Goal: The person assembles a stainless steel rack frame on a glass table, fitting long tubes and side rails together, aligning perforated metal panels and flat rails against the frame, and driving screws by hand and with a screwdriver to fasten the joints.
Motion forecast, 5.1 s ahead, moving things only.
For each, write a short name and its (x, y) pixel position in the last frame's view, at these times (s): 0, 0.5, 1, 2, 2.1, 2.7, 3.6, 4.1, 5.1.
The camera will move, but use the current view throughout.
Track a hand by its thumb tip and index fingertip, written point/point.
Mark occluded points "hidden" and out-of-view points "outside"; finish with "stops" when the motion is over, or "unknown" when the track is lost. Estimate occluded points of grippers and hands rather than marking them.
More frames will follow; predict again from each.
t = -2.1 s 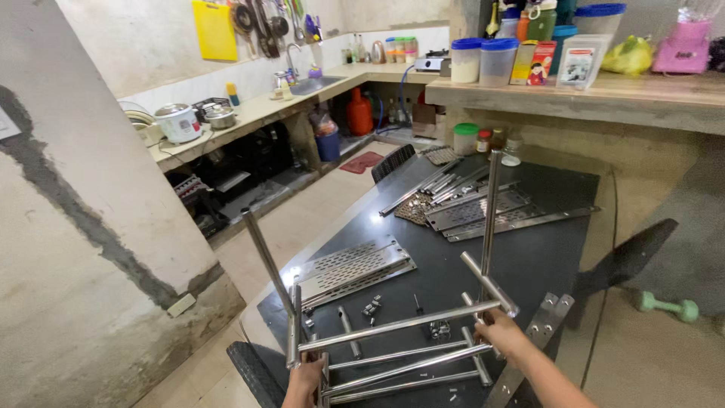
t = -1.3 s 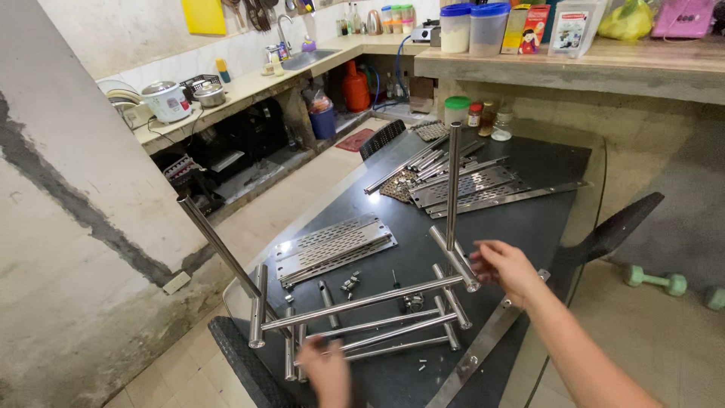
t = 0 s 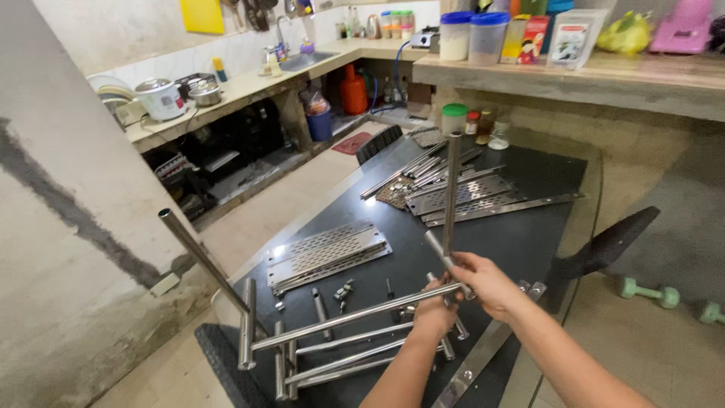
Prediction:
stainless steel tube rack frame: (353, 326) (369, 321) (373, 321) (399, 230) (405, 226) (383, 247) (379, 253) (378, 257) (369, 258)
left hand: (455, 304)/(445, 278) (392, 356)/(394, 352) (334, 356)/(340, 354) (390, 247)/(392, 245) (392, 244)/(391, 237) (382, 250)/(384, 250) (368, 260)/(372, 254) (365, 263)/(370, 252) (356, 256)/(358, 264)
right hand: (451, 268)/(448, 257) (479, 287)/(472, 280) (453, 307)/(449, 300) (410, 309)/(423, 299) (396, 300)/(412, 289) (340, 301)/(358, 295) (327, 299)/(337, 295) (337, 333)/(348, 329) (341, 367)/(349, 361)

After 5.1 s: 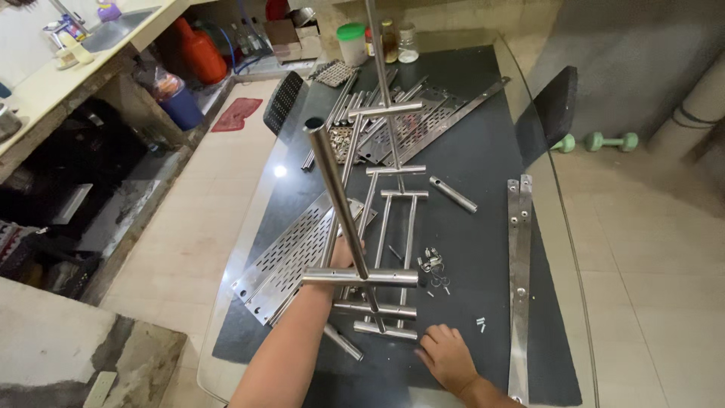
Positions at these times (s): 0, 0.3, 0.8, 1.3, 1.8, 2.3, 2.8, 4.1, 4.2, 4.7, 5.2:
stainless steel tube rack frame: (372, 227) (372, 230) (383, 219) (367, 202) (370, 215) (386, 217) (393, 225) (424, 243) (421, 242) (435, 239) (461, 240)
flat steel rail with holes: (517, 290) (517, 290) (517, 290) (517, 290) (517, 290) (517, 290) (517, 290) (546, 198) (543, 190) (479, 265) (459, 294)
small black screwdriver: (402, 261) (402, 261) (402, 261) (424, 257) (430, 242) (435, 228) (452, 241) stops
left hand: (361, 232)/(366, 239) (368, 249)/(372, 240) (369, 248)/(365, 240) (353, 239)/(354, 234) (363, 248)/(365, 245) (375, 254)/(377, 251) (350, 268)/(339, 271) (410, 340)/(405, 332) (410, 341)/(405, 332) (437, 344)/(410, 332) (450, 313)/(433, 308)
right hand: (417, 353)/(421, 342) (440, 319)/(440, 310) (466, 319)/(458, 294) (428, 314)/(417, 291) (425, 279)/(420, 255) (439, 266)/(435, 243) (478, 259)/(479, 240) (526, 211)/(528, 186) (513, 214)/(513, 185) (459, 282)/(450, 271) (448, 291)/(441, 283)

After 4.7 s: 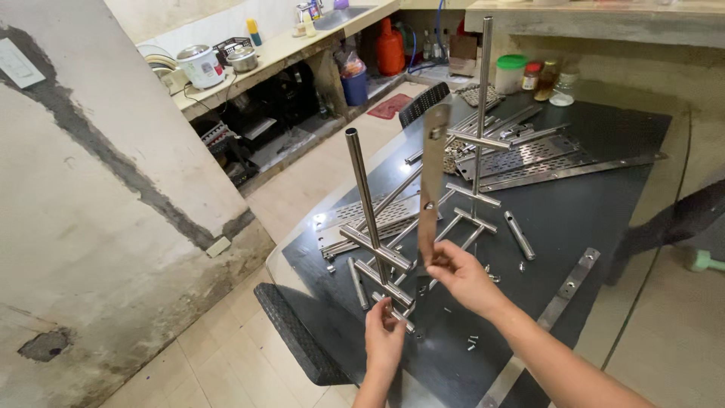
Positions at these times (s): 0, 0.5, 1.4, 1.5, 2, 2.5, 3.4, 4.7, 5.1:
flat steel rail with holes: (427, 244) (411, 263) (421, 258) (425, 257) (406, 270) (401, 242) (410, 255) stops
left hand: (402, 320)/(388, 299) (417, 295)/(409, 286) (417, 284)/(419, 277) (418, 284)/(421, 277) (413, 290)/(413, 269) (412, 282)/(374, 246) (413, 282)/(399, 251) stops
right hand: (429, 270)/(427, 258) (419, 272)/(416, 263) (429, 276)/(424, 263) (428, 268)/(422, 260) (418, 266)/(412, 235) (400, 259)/(403, 241) (415, 269)/(416, 261) (418, 264)/(416, 260) (420, 264)/(417, 259)

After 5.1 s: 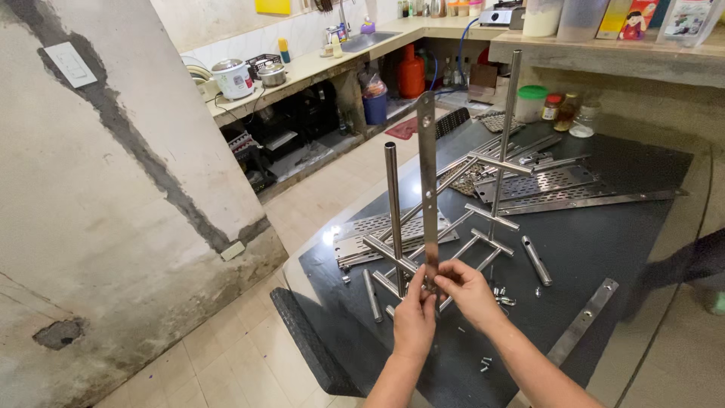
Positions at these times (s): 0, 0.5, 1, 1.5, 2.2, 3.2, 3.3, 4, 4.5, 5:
stainless steel tube rack frame: (444, 229) (444, 229) (444, 229) (444, 229) (437, 232) (398, 240) (400, 243) (401, 246) (397, 243) (393, 236)
flat steel rail with holes: (432, 272) (432, 273) (427, 272) (429, 280) (445, 261) (425, 244) (415, 247) (378, 262) (351, 246) (355, 267)
left hand: (433, 298)/(420, 267) (434, 298)/(416, 266) (432, 300)/(417, 270) (427, 309)/(389, 275) (398, 304)/(383, 292) (360, 257)/(365, 265) (362, 260)/(366, 268) (368, 264)/(379, 274) (355, 279)/(364, 287) (380, 295)/(379, 303)
right hand: (438, 279)/(434, 274) (437, 281)/(434, 278) (433, 274)/(430, 270) (433, 280)/(431, 274) (439, 288)/(443, 292) (424, 262)/(421, 255) (417, 259)/(413, 252) (377, 269)/(381, 255) (355, 253)/(355, 239) (371, 249)/(374, 241)

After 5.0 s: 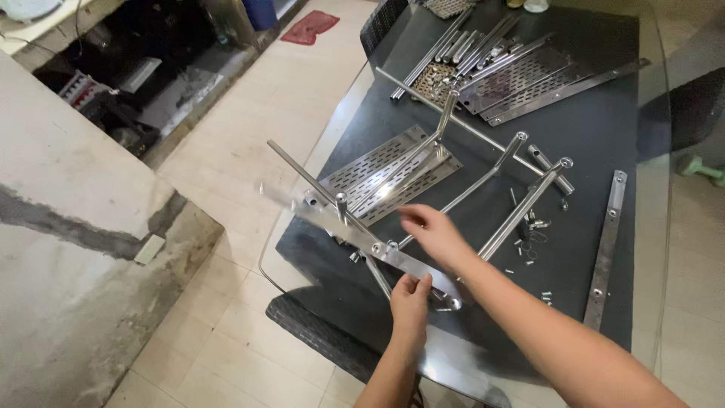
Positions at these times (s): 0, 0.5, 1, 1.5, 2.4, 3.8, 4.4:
flat steel rail with holes: (379, 249) (382, 237) (379, 230) (376, 226) (387, 213) (368, 210) (423, 140)
left hand: (429, 275)/(428, 283) (435, 272)/(434, 267) (426, 272)/(427, 270) (421, 266)/(420, 257) (301, 206)/(312, 202) (405, 247)/(404, 241) (351, 224)/(355, 213)
right hand: (405, 226)/(401, 212) (454, 282)/(449, 270) (446, 287)/(442, 274) (443, 284)/(436, 272) (481, 253)/(474, 194) (438, 275)/(431, 262) (471, 207)/(474, 153)

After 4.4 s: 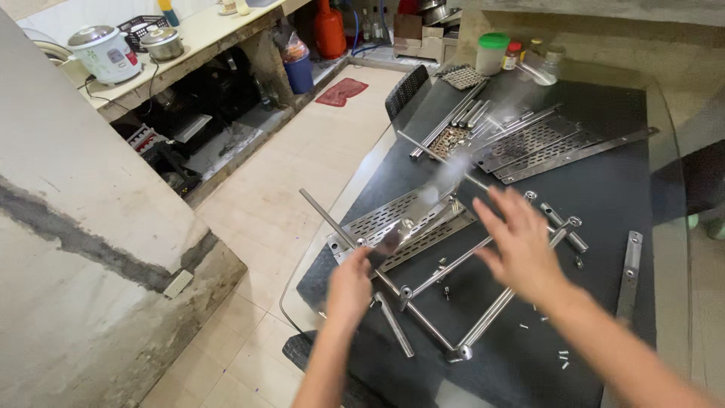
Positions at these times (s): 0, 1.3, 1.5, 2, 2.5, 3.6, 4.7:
flat steel rail with holes: (436, 190) (374, 251) (375, 252) (402, 270) (416, 266) (386, 266) (379, 266)
left hand: (366, 262)/(371, 252) (422, 300)/(418, 295) (423, 300)/(417, 293) (426, 299)/(419, 296) (430, 337)/(432, 329) (474, 350)/(465, 338) (470, 350)/(457, 337)
right hand: (478, 253)/(480, 203) (428, 311)/(431, 288) (433, 317)/(435, 294) (460, 320)/(456, 302) (461, 302)/(453, 298) (446, 324)/(435, 315) (446, 327)/(436, 318)

